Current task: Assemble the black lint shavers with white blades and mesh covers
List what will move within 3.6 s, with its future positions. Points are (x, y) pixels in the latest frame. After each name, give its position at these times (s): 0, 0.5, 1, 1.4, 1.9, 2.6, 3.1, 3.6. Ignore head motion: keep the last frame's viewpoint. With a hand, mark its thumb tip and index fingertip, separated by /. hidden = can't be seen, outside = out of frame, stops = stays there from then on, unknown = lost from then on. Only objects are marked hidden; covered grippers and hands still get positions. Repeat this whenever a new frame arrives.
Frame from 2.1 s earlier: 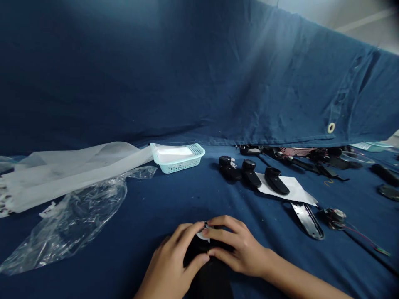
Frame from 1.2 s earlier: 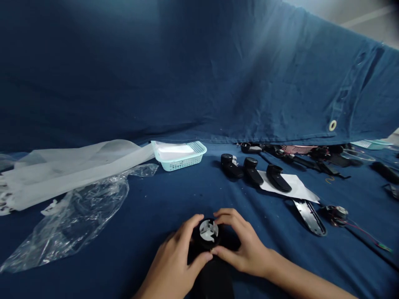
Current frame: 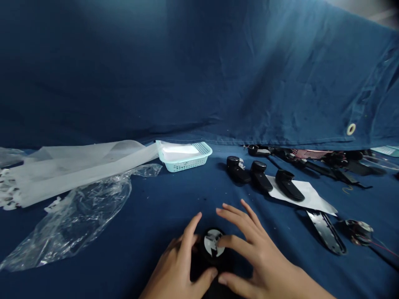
black lint shaver with white blade: (215, 272) (215, 274) (212, 285) (215, 281) (219, 283) (213, 284) (216, 286) (216, 280)
left hand: (202, 269)/(199, 217) (212, 275)/(202, 220) (205, 272)/(198, 223) (205, 269)/(201, 230) (205, 275)/(208, 235) (201, 266)/(207, 225) (203, 269)/(210, 225) (200, 268)/(205, 234)
right hand: (224, 280)/(218, 248) (216, 273)/(212, 241) (218, 266)/(213, 251) (236, 201)/(227, 202) (226, 202)/(222, 211) (218, 266)/(204, 227) (218, 252)/(205, 230) (216, 244)/(205, 230)

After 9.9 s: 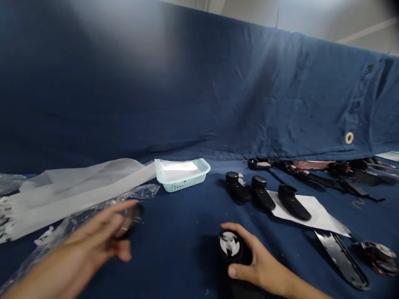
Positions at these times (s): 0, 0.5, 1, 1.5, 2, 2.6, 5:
black lint shaver with white blade: (236, 267) (235, 261) (236, 265) (237, 268) (236, 268) (260, 250) hidden
round metal mesh cover: (128, 222) (198, 235) (208, 240) (199, 236) (209, 236) (225, 223) hidden
left hand: (144, 221)/(149, 212) (189, 212)/(203, 223) (214, 245)/(212, 224) (196, 265)/(203, 225) (212, 250)/(220, 223) (227, 238)/(222, 207) unknown
right hand: (228, 274)/(223, 228) (229, 277)/(222, 230) (229, 275)/(223, 231) (231, 277)/(223, 230) (238, 275)/(228, 225) (250, 228)/(236, 224) unknown

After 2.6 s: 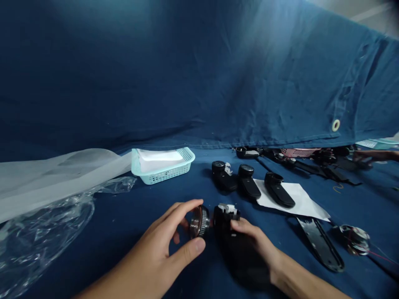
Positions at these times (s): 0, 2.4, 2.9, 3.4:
black lint shaver with white blade: (239, 248) hidden (224, 272) (221, 279)

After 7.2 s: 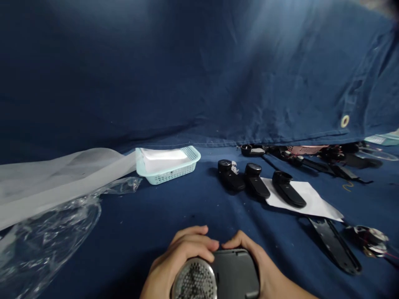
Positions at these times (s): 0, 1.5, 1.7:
black lint shaver with white blade: (232, 274) (239, 252) (241, 243)
round metal mesh cover: (195, 282) (208, 270) (212, 266)
left hand: outside/(213, 262) outside/(208, 245) (218, 297)/(206, 236)
right hand: outside/(225, 253) (257, 233)/(238, 221) (248, 267)/(231, 225)

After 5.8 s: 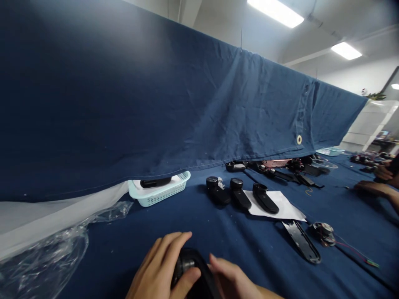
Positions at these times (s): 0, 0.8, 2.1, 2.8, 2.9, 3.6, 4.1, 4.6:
black lint shaver with white blade: (201, 277) (214, 253) (217, 263) (215, 259) (216, 258) (215, 263) (214, 270) (218, 270)
round metal mesh cover: (191, 253) (195, 231) (198, 239) (197, 237) (197, 234) (197, 248) (195, 257) (200, 257)
right hand: (211, 261)/(187, 284) (216, 250)/(208, 229) (220, 244)/(209, 228) (222, 254)/(209, 227) (223, 259)/(209, 227) (235, 295)/(210, 231) (231, 297)/(208, 235) (229, 266)/(207, 234)

